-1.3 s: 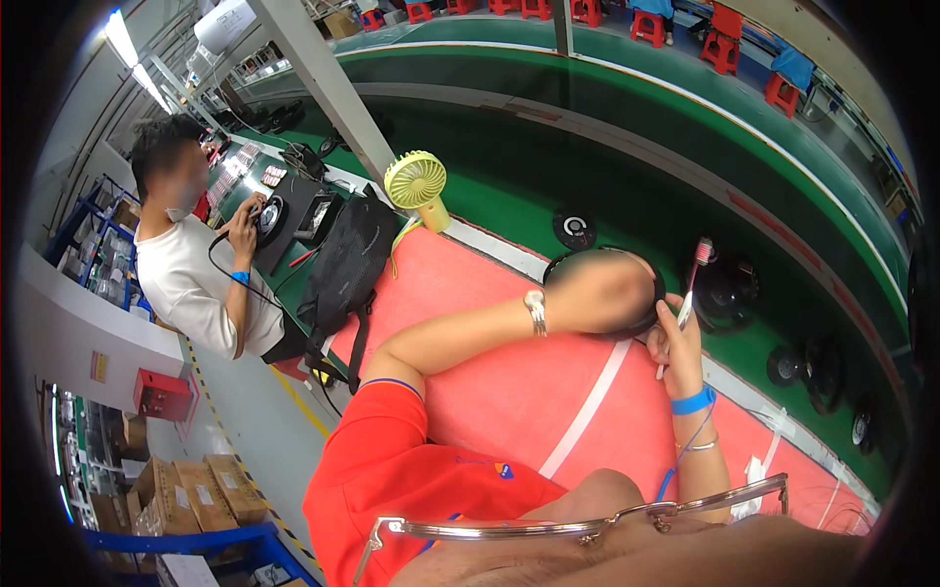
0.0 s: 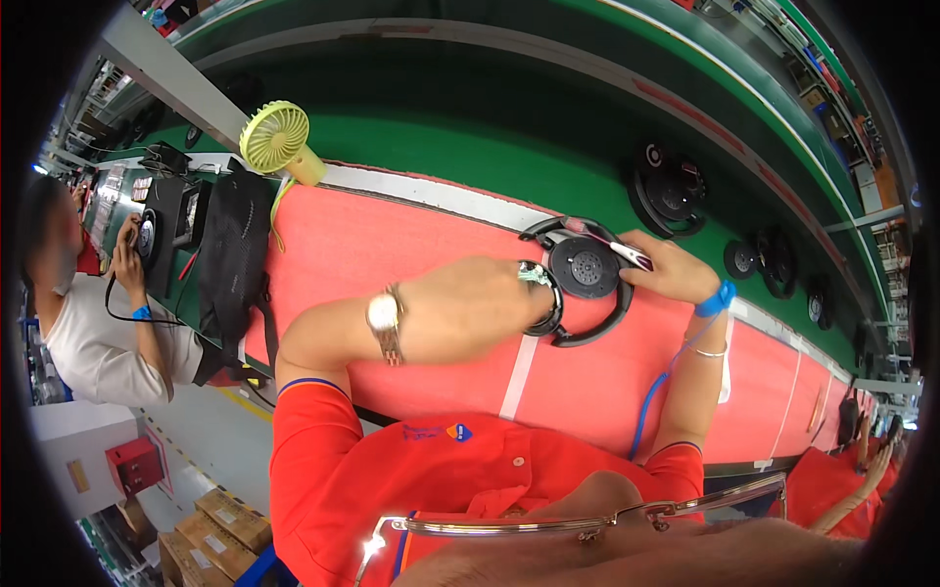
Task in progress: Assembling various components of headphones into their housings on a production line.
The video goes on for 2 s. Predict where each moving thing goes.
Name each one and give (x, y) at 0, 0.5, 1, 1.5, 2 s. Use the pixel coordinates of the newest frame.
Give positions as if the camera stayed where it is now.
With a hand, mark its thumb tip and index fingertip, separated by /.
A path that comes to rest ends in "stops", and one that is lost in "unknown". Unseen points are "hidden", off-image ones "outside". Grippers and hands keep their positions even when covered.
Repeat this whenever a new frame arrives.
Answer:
black headphones with open earcup: (576, 282) (562, 288) (572, 305) stops
purple and white toothbrush: (617, 248) (580, 302) (575, 334) (580, 337) (572, 349)
left hand: (503, 314)/(516, 303) (532, 391)/(528, 371) (553, 416)/(559, 403) stops
right hand: (628, 271)/(623, 242) (613, 326)/(602, 300) (608, 375)/(597, 340) (608, 389)/(593, 351) (606, 391)/(586, 356)

